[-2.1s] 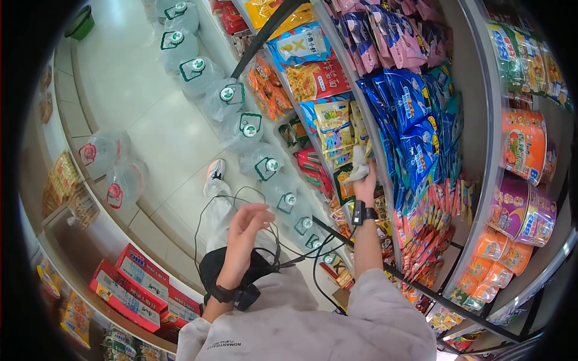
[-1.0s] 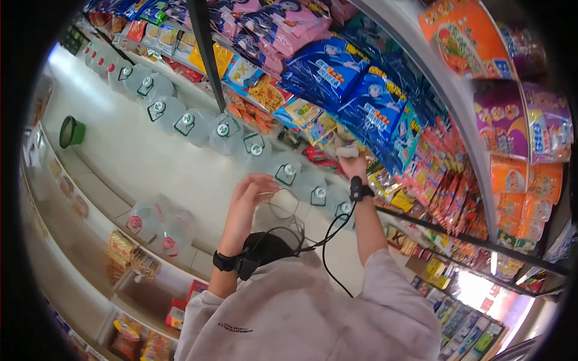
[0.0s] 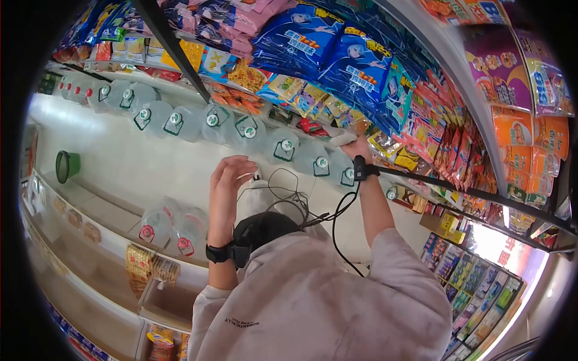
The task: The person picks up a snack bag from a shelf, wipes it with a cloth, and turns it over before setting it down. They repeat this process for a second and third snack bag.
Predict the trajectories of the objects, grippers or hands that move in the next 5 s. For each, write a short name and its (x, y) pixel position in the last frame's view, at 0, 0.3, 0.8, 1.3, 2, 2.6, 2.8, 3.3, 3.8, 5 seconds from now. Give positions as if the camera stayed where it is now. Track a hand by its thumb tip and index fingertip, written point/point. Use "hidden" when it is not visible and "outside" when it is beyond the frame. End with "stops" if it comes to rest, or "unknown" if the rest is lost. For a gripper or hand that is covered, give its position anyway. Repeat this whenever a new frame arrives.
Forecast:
white cloth: (342, 139) (362, 154) (420, 212) (441, 244) (444, 244) (444, 235) (446, 209) (427, 253) (432, 269) (468, 233)
yellow snack bag: hidden hidden hidden hidden hidden (474, 147) (475, 168) (444, 228) (447, 250) (448, 221)
left hand: (235, 164)/(246, 158) (249, 151)/(261, 147) (396, 178)/(393, 181) (464, 149)/(460, 150) (457, 102)/(454, 104) (472, 146)/(471, 145) (471, 168)/(468, 169) (434, 236)/(429, 234) (461, 200)/(473, 188) (455, 216)/(453, 206)
right hand: (356, 128)/(345, 124) (373, 150)/(366, 144) (434, 218)/(428, 207) (448, 253)/(445, 243) (450, 251)/(446, 242) (447, 240)/(443, 230) (452, 215)/(444, 205) (442, 244)/(439, 231) (445, 263)/(443, 253) (462, 241)/(466, 225)

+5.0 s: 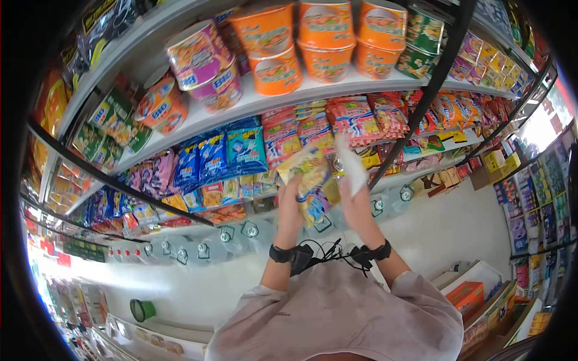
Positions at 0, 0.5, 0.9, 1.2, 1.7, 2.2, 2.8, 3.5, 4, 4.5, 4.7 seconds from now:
white cloth: (350, 168) (278, 215) (296, 215) (387, 220) (406, 256) (385, 260) (271, 274) (252, 303) (288, 301) (380, 265) (385, 271)
yellow snack bag: (310, 182) (297, 249) (300, 190) (352, 214) (389, 223) (367, 284) (235, 284) (217, 292) (260, 287) (346, 265) (348, 266)
left hand: (298, 174)/(306, 168) (300, 216)/(309, 209) (282, 197)/(301, 193) (331, 198)/(349, 193) (392, 233)/(392, 221) (376, 256)/(377, 248) (206, 287)/(214, 271) (190, 295)/(199, 280) (253, 289)/(266, 274) (339, 261)/(350, 250) (341, 259)/(342, 249)
right hand: (341, 181)/(343, 164) (282, 214)/(284, 205) (299, 239)/(295, 215) (374, 232)/(372, 215) (401, 271)/(412, 246) (388, 267)/(388, 246) (268, 288)/(267, 272) (245, 304)/(244, 291) (299, 310)/(286, 296) (368, 277)/(362, 261) (373, 277)/(366, 264)

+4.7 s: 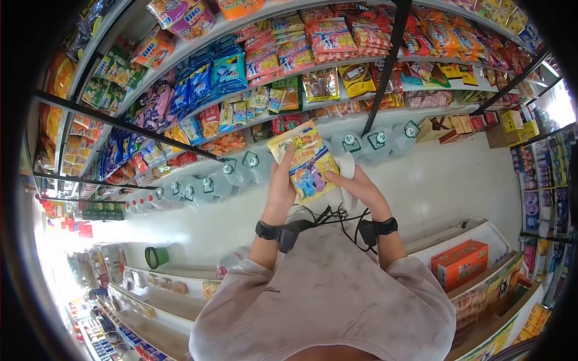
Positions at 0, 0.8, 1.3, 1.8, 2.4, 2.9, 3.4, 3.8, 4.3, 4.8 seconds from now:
white cloth: (346, 171) (278, 143) (311, 104) hidden hidden (317, 88) (324, 102) (386, 102) (422, 104) (431, 111)
yellow snack bag: (305, 162) (253, 130) (291, 98) (295, 98) stops
left hand: (289, 148)/(297, 142) (225, 146)/(235, 140) (198, 145)/(208, 140) (199, 165)/(205, 163) (190, 165)/(197, 162) (184, 171)/(192, 165) (223, 122)/(233, 119) (272, 63)/(283, 65) (287, 25)/(294, 31) (286, 24)/(291, 28)
right hand: (329, 175)/(325, 163) (267, 130)/(271, 124) (297, 101)/(299, 99) (299, 97)/(309, 96) (309, 87)/(318, 82) (319, 87)/(321, 84) (330, 95)/(330, 95) (395, 103)/(392, 99) (435, 106)/(427, 103) (443, 112)/(435, 109)

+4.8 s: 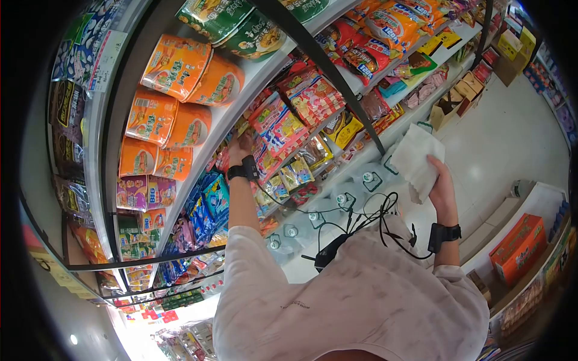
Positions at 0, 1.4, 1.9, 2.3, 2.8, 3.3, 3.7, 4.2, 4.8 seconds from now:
white cloth: (417, 160) (383, 176) (276, 229) (258, 260) (222, 267) (223, 264) (224, 275) (243, 258) (208, 280)
yellow snack bag: (242, 129) (252, 156) (254, 224) (237, 267) (231, 272) (244, 276) (219, 258) (224, 260) (234, 290)
left hand: (234, 129)/(242, 129) (247, 178)/(253, 167) (250, 256)/(250, 235) (229, 271)/(232, 261) (232, 274)/(226, 262) (238, 273)/(238, 260) (214, 268)/(219, 255) (210, 269)/(212, 258) (208, 276)/(215, 255)
right hand: (431, 157)/(423, 151) (396, 169)/(385, 165) (262, 239)/(263, 227) (251, 264)/(258, 258) (228, 276)/(219, 264) (224, 269)/(220, 261) (234, 292)/(221, 281) (237, 264)/(238, 253) (215, 287)/(202, 276)

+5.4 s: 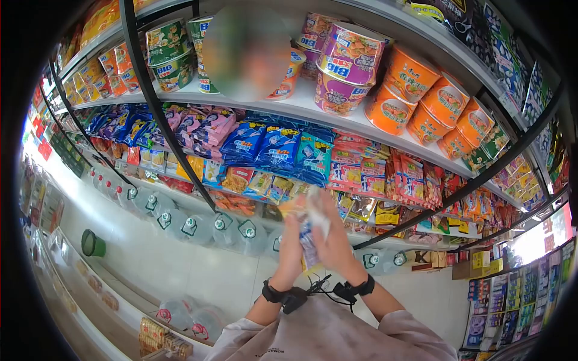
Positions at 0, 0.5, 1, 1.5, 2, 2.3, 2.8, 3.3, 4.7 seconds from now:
white cloth: (317, 212) (328, 227) (348, 216) (350, 225) (321, 218) (312, 246) (381, 255) (428, 270) (436, 270)
yellow snack bag: (303, 230) (291, 215) (315, 232) (327, 207) (297, 233) (274, 230) (353, 230) (389, 246) (426, 246)
left hand: (287, 215)/(305, 209) (271, 202)/(281, 194) (319, 231)/(316, 212) (311, 227)/(290, 201) (280, 223)/(294, 220) (253, 215)/(271, 211) (350, 239)/(350, 230) (388, 251)/(384, 244) (369, 215)/(371, 210)
right hand: (313, 228)/(313, 204) (318, 224)/(314, 215) (343, 210)/(344, 198) (325, 227)/(328, 212) (317, 216)/(319, 203) (302, 246)/(299, 238) (374, 253)/(370, 247) (433, 266)/(425, 262) (433, 264)/(431, 259)

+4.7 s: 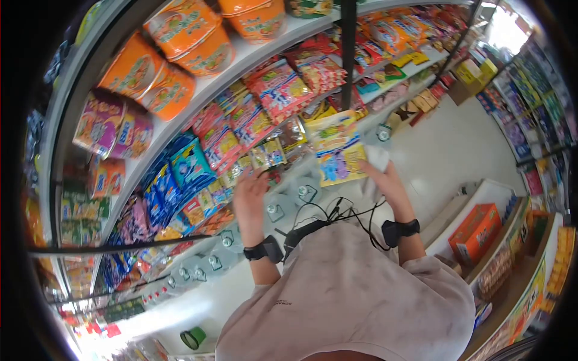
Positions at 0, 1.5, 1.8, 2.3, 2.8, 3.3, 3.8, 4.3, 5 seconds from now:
white cloth: (376, 164) (483, 239) (502, 314) (485, 303) (451, 204) (438, 200) (450, 215) (411, 190) (432, 207)
yellow snack bag: (337, 148) (483, 207) (520, 292) hidden hidden hidden hidden hidden hidden
pink snack bag: (221, 149) (221, 149) (221, 149) (221, 149) (221, 149) (221, 149) (225, 145) (356, 132) (383, 174)
left hand: (244, 180)/(249, 169) (327, 171)/(335, 167) (398, 166)/(403, 164) (401, 171)/(406, 168) (251, 169)/(259, 162) (223, 158)/(230, 153) (230, 154)/(236, 149) (352, 176)/(355, 170) (382, 180)/(374, 159)
right hand: (362, 163)/(360, 155) (481, 233)/(482, 225) (507, 307)/(508, 306) (493, 307)/(494, 303) (462, 195)/(455, 186) (448, 191)/(439, 184) (463, 207)/(456, 199) (427, 186)/(411, 182) (430, 202)/(422, 197)

